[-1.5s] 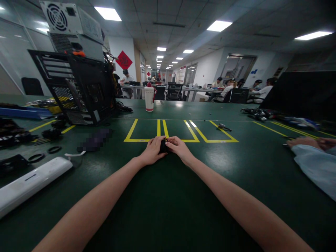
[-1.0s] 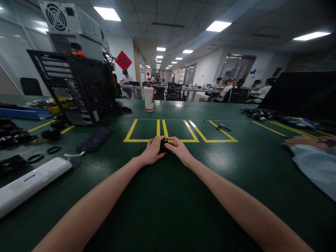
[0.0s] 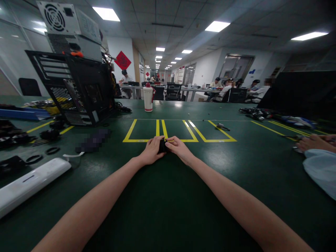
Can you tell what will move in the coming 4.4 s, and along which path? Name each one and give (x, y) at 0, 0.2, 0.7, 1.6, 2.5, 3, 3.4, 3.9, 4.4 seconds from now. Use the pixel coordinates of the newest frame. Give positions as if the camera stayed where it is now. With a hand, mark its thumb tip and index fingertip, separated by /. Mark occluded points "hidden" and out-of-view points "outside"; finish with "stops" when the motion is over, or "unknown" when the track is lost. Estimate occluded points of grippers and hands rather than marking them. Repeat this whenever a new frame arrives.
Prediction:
small yellow screwdriver: (169, 140) (168, 140) (168, 140) hidden (228, 171) (224, 173) (221, 172) hidden hidden
right hand: (167, 145)/(167, 141) (167, 144)/(166, 141) (167, 144)/(166, 140) (169, 158)/(169, 146) (226, 175)/(223, 165) (224, 179)/(220, 167) (221, 177)/(217, 166) (176, 145)/(174, 142) (171, 141)/(170, 140)

